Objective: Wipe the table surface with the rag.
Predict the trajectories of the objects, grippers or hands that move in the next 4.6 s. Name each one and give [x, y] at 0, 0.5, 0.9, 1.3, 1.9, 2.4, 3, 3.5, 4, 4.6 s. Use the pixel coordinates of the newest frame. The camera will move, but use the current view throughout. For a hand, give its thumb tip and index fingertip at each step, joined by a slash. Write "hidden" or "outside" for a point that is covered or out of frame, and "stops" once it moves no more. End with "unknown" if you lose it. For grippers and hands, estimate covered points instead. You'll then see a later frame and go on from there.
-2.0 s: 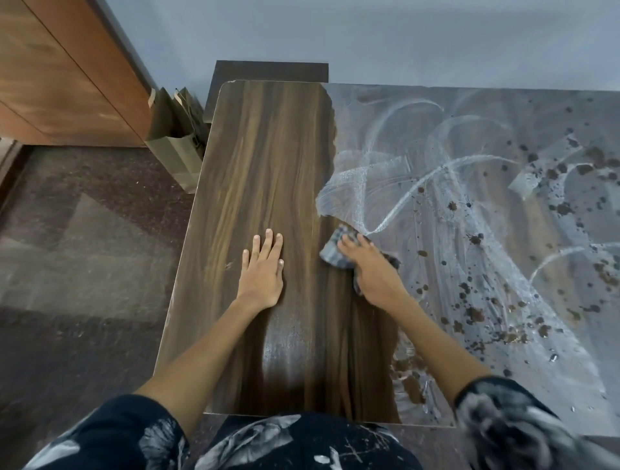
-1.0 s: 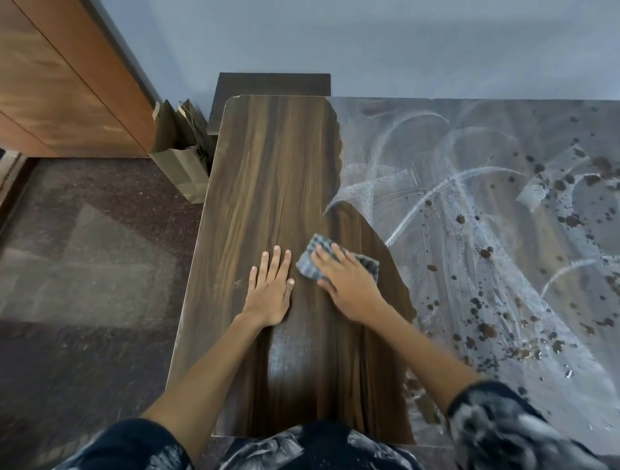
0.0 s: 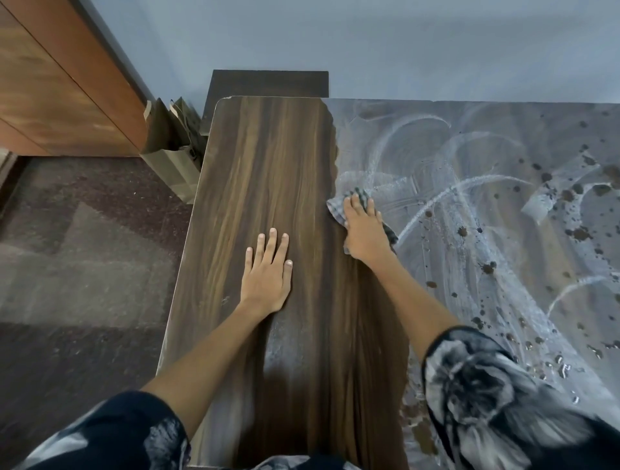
blue-gray checkered rag: [356, 212] [366, 231] [329, 233] [363, 179] [363, 163] [373, 172] [362, 174] [339, 172] [334, 147] [331, 126]
left hand: [288, 258]/[282, 233] [289, 242]/[284, 217] [293, 235]/[287, 210] [300, 227]/[292, 203] [300, 208]/[291, 188] [300, 189]/[291, 171] [303, 172]/[296, 153] [303, 165]/[296, 145] [301, 155]/[297, 135] [302, 146]/[297, 127]
right hand: [352, 229]/[350, 193] [368, 242]/[370, 216] [326, 244]/[322, 217] [353, 188]/[358, 163] [361, 174]/[360, 147] [377, 184]/[375, 157] [370, 183]/[367, 157] [347, 184]/[335, 156] [340, 156]/[329, 129] [337, 137]/[325, 107]

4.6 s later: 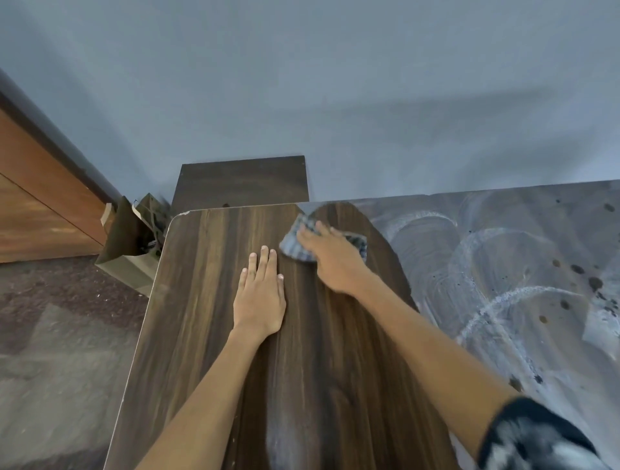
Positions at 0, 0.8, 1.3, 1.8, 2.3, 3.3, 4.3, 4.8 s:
blue-gray checkered rag: [312, 241] [346, 225] [328, 234] [319, 268] [332, 325] [395, 441] outside outside
left hand: [277, 272]/[269, 245] [278, 263]/[267, 233] [275, 264]/[266, 234] [276, 262]/[266, 235] [275, 323]/[262, 284] outside/[276, 449] outside outside
right hand: [321, 254]/[301, 220] [350, 236]/[343, 200] [340, 244]/[324, 208] [326, 279]/[306, 244] [341, 342]/[314, 299] [408, 464]/[377, 399] outside outside

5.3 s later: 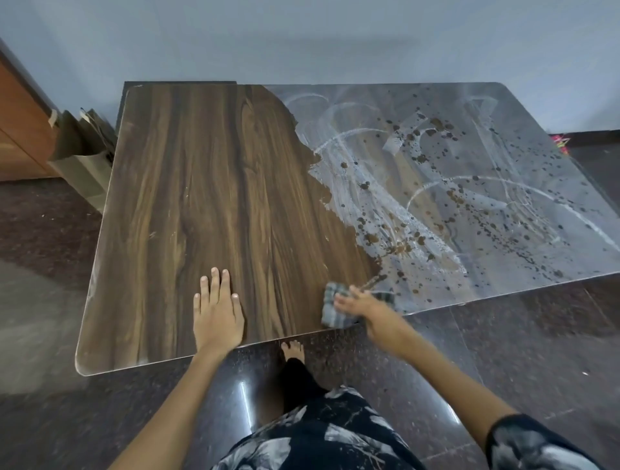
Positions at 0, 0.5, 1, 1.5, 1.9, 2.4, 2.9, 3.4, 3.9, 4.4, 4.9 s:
blue-gray checkered rag: [345, 305] [339, 317] [326, 243] [314, 206] [310, 183] [319, 171] [319, 171] [309, 170] [305, 154] [300, 139] [291, 127]
left hand: [231, 292]/[219, 269] [271, 263]/[263, 242] [281, 223]/[270, 206] [272, 213]/[259, 196] [269, 207]/[257, 190] [268, 205]/[258, 188] [268, 193]/[257, 179] [270, 178]/[262, 168] [269, 164]/[263, 154] [266, 141]/[261, 129] [267, 128]/[261, 117]
right hand: [370, 314]/[337, 292] [361, 323]/[325, 314] [342, 251]/[308, 234] [327, 215]/[298, 194] [320, 194]/[300, 172] [329, 179]/[311, 158] [330, 178]/[314, 158] [320, 177]/[300, 158] [316, 160]/[298, 142] [307, 145]/[291, 127] [296, 134]/[282, 115]

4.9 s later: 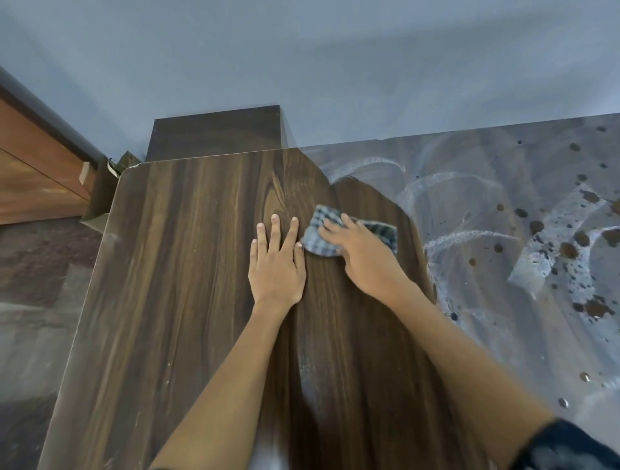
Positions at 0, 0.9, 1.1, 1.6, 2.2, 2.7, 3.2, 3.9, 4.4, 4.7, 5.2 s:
blue-gray checkered rag: [339, 234] [366, 163] [321, 174] [325, 148] [323, 157] [365, 148] [383, 157] [370, 161] [424, 152] [379, 218] [383, 194]
right hand: [346, 244]/[324, 213] [356, 174]/[355, 137] [325, 188]/[305, 157] [318, 159]/[307, 130] [315, 169]/[304, 138] [351, 159]/[351, 128] [369, 165]/[381, 136] [357, 175]/[359, 143] [414, 159]/[420, 132] [391, 232]/[373, 203] [395, 204]/[377, 173]

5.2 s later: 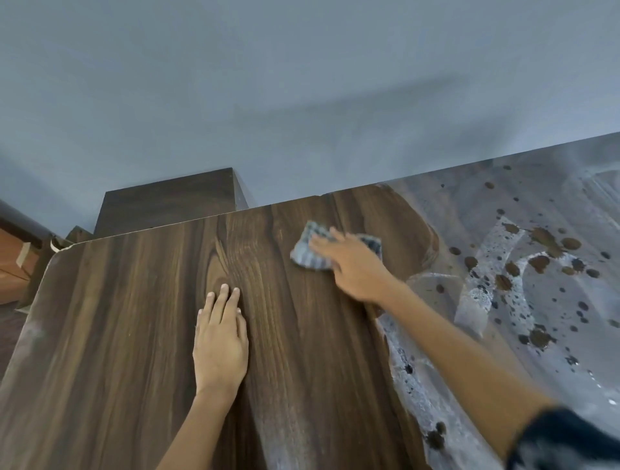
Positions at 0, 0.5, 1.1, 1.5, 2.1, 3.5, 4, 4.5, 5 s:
blue-gray checkered rag: [325, 247] [355, 237] [314, 225] [382, 202] [383, 245] outside outside outside [458, 468]
left hand: [235, 312]/[233, 291] [238, 334]/[236, 312] [245, 355]/[244, 329] [246, 365]/[249, 346] [251, 390]/[253, 359] outside outside outside outside
right hand: [337, 256]/[315, 228] [367, 253]/[345, 217] [323, 238]/[301, 205] [379, 212]/[376, 180] [382, 256]/[371, 218] outside/[363, 442] outside outside/[414, 449] outside/[436, 427]

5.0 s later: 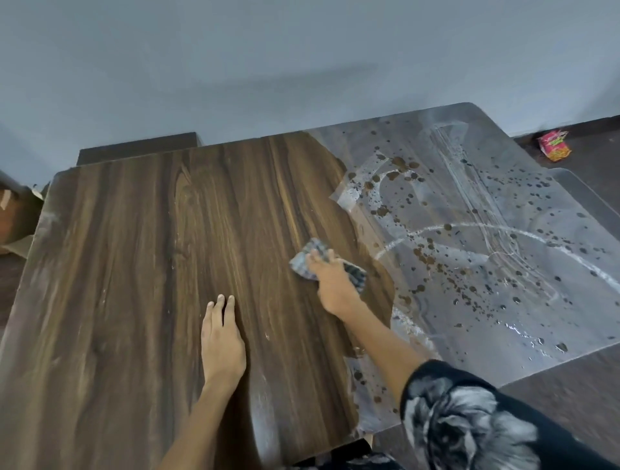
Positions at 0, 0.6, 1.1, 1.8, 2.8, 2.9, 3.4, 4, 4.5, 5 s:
blue-gray checkered rag: [322, 264] [325, 294] [358, 317] [360, 386] [405, 320] [386, 330] [424, 302] [420, 332] [405, 279] [399, 242]
left hand: [224, 331]/[225, 299] [235, 349]/[230, 321] [251, 370]/[243, 344] [272, 391]/[258, 362] [304, 334]/[304, 314] [313, 323]/[314, 304] [334, 296]/[335, 282] [335, 298]/[335, 282] [343, 297]/[338, 281] [343, 288]/[337, 271]
right hand: [332, 277]/[312, 246] [340, 313]/[313, 279] [376, 337]/[342, 304] [384, 390]/[334, 376] [425, 335]/[392, 311] [409, 345]/[370, 318] [436, 318]/[409, 292] [438, 345]/[405, 322] [430, 294]/[393, 264] [413, 259]/[385, 230]

